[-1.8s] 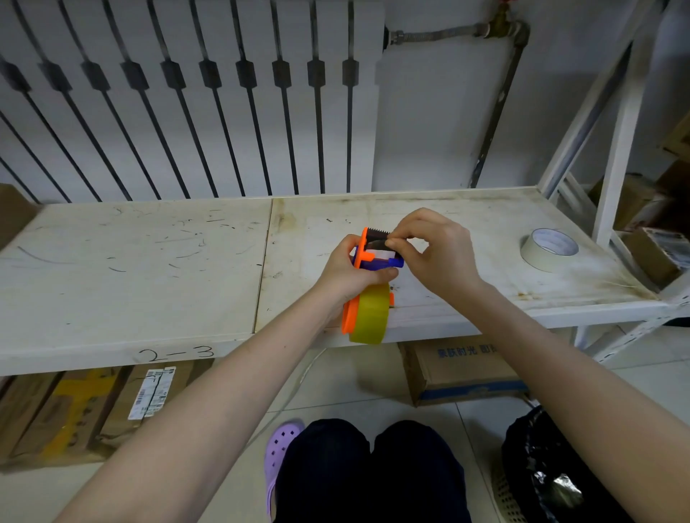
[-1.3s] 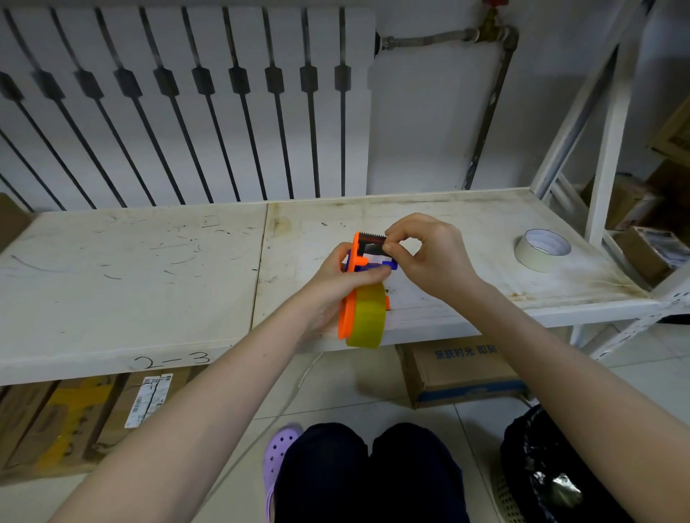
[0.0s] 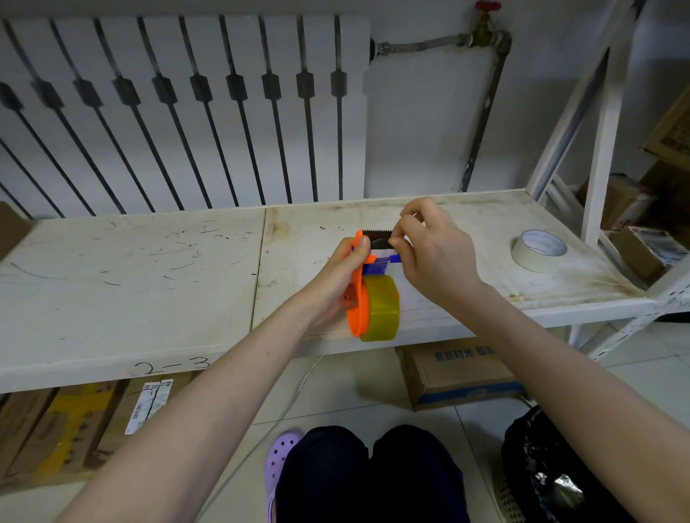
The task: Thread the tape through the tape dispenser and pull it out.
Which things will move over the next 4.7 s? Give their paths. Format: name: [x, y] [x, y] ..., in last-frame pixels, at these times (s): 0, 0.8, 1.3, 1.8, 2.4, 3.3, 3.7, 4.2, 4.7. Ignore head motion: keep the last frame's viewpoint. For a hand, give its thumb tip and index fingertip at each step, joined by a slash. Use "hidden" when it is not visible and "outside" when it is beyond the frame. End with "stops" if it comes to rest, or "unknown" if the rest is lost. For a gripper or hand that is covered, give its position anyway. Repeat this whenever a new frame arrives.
orange and blue tape dispenser with yellow tape roll: [374, 287] [376, 287] [381, 259] [392, 272] [386, 277] [384, 276] [401, 274] [389, 283] [369, 294]
left hand: [368, 234]/[375, 241] [358, 236]/[360, 261] [402, 290]/[362, 270] [385, 282]/[362, 262] [376, 298]/[351, 273] [418, 262]/[377, 223] [411, 268]/[387, 252] [392, 285]/[376, 256] [373, 277]/[368, 262]
right hand: [398, 234]/[402, 238] [388, 245]/[397, 246] [396, 223]/[400, 221] [427, 232]/[430, 236] [424, 230]/[430, 235] [417, 215]/[414, 224] [430, 209]/[425, 215] [433, 243]/[437, 256] [424, 270]/[424, 282]

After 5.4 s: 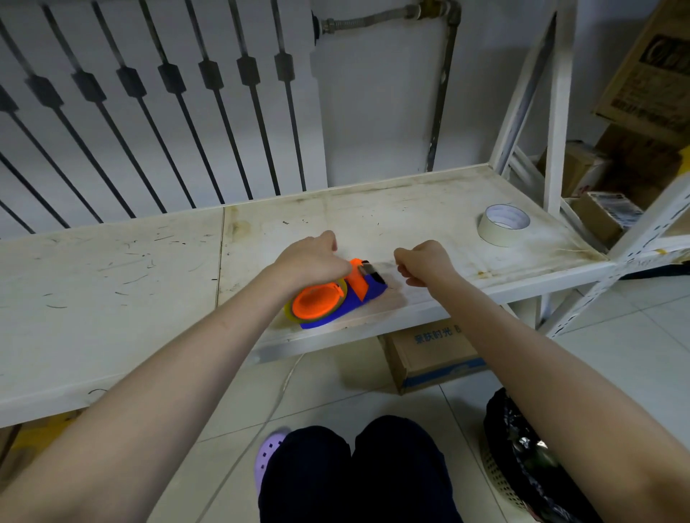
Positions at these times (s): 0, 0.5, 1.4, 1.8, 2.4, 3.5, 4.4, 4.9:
orange and blue tape dispenser with yellow tape roll: [334, 294] [341, 298] [342, 294] [341, 294] [342, 294] [332, 272] [333, 266] [335, 267]
left hand: [344, 267]/[336, 255] [352, 266]/[365, 282] [358, 278]/[364, 274] [361, 281]/[363, 249] [361, 275]/[372, 267] [336, 298]/[309, 267] [345, 287]/[313, 273] [345, 292]/[312, 278]
right hand: [401, 260]/[403, 268] [401, 275]/[415, 275] [399, 257]/[405, 268] [393, 255]/[397, 262] [395, 254]/[398, 262] [377, 218]/[379, 235] [367, 200]/[370, 208] [376, 220]/[380, 222]

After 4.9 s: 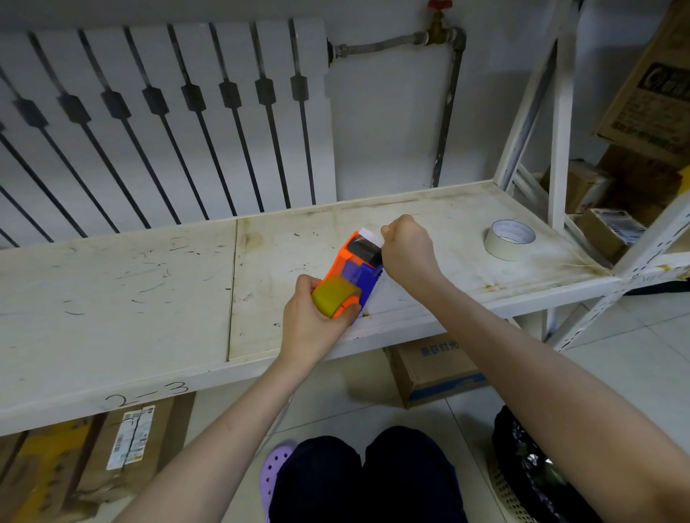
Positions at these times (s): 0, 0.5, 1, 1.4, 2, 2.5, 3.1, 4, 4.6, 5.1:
left hand: [358, 303]/[326, 289] [357, 300]/[326, 291] [352, 302]/[322, 292] [349, 302]/[318, 294] [350, 298]/[321, 287] [351, 296]/[324, 284] [351, 293]/[324, 283] [356, 292]/[327, 281] [355, 297]/[331, 275] [360, 299]/[332, 276]
right hand: [388, 233]/[392, 236] [392, 235]/[389, 245] [378, 258]/[376, 261] [362, 261]/[359, 270] [366, 256]/[362, 255] [378, 242]/[362, 252] [383, 244]/[368, 252] [392, 240]/[374, 243] [381, 263]/[375, 258] [392, 260]/[377, 259]

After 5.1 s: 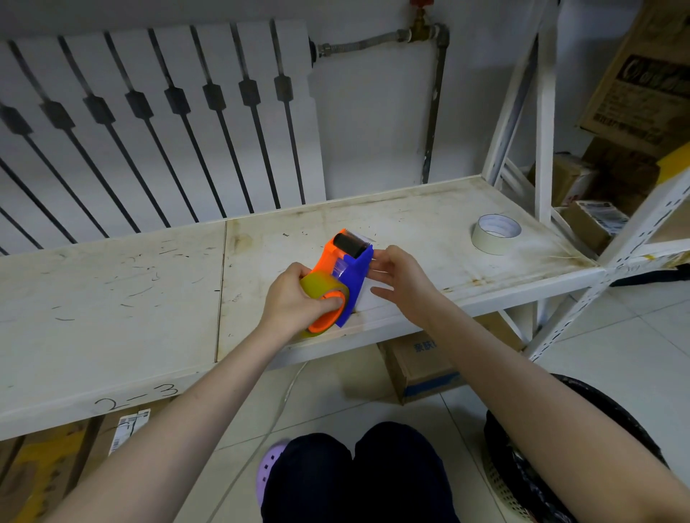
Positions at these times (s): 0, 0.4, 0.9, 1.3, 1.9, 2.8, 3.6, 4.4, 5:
orange and blue tape dispenser with yellow tape roll: [337, 280] [336, 281] [332, 284] [320, 282] [325, 281] [329, 281] stops
small scrap of clear tape: hidden hidden hidden hidden hidden [371, 224] [372, 253] [365, 229] [366, 244]
right hand: [376, 257]/[362, 257] [367, 240]/[367, 244] [369, 244]/[368, 246] [346, 268]/[347, 273] [361, 236]/[358, 236] [384, 221]/[383, 223] [380, 253]/[376, 257] [382, 218]/[368, 232] [364, 245]/[376, 218]

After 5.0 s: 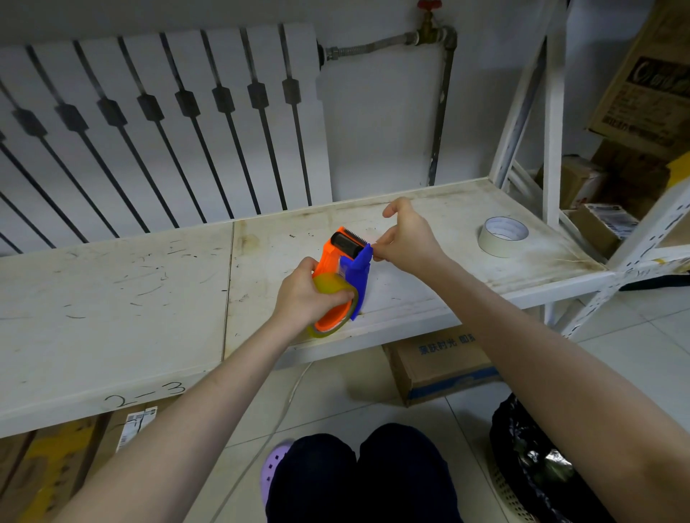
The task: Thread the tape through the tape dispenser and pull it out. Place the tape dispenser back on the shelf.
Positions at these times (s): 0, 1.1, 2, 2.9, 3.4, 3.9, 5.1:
orange and blue tape dispenser with yellow tape roll: [340, 280] [340, 280] [369, 282] [377, 282] stops
small scrap of clear tape: [372, 246] [390, 245] [503, 304] [542, 384] hidden hidden [541, 387]
left hand: [356, 288]/[327, 266] [357, 287]/[328, 266] [379, 287]/[351, 272] [384, 288]/[357, 271] stops
right hand: [370, 247]/[382, 220] [394, 243]/[392, 243] [510, 303]/[496, 313] [556, 393]/[549, 390] [553, 402]/[564, 405] [570, 418]/[574, 414] [552, 397]/[540, 396]

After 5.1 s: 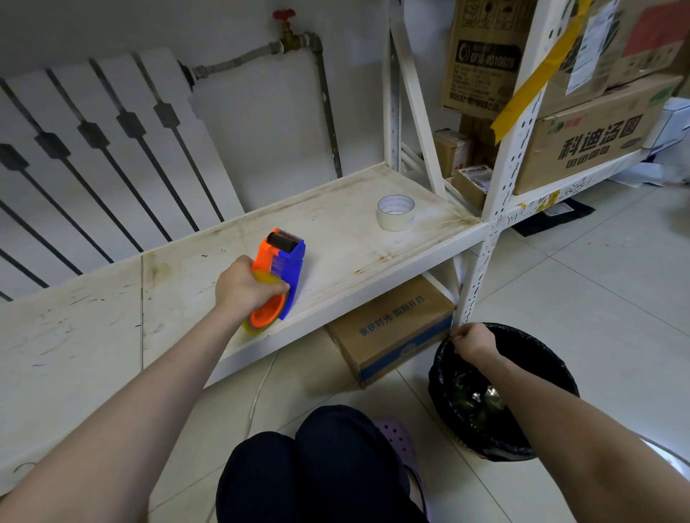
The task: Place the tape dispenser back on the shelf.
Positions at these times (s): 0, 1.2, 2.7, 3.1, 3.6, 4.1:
orange and blue tape dispenser with yellow tape roll: [274, 277] [296, 278] [283, 275] [283, 275] [283, 275] [295, 273]
small scrap of clear tape: [452, 334] [344, 264] [376, 278] [470, 342] hidden hidden
left hand: [289, 282]/[259, 269] [300, 270]/[274, 245] [351, 275]/[352, 279] [358, 286]/[360, 284] [328, 254]/[339, 250] [300, 261]/[278, 247]
right hand: [460, 340]/[453, 342] [351, 268]/[342, 259] [382, 279]/[380, 283] [469, 343]/[474, 352] [427, 312]/[425, 306] [333, 244]/[336, 258]

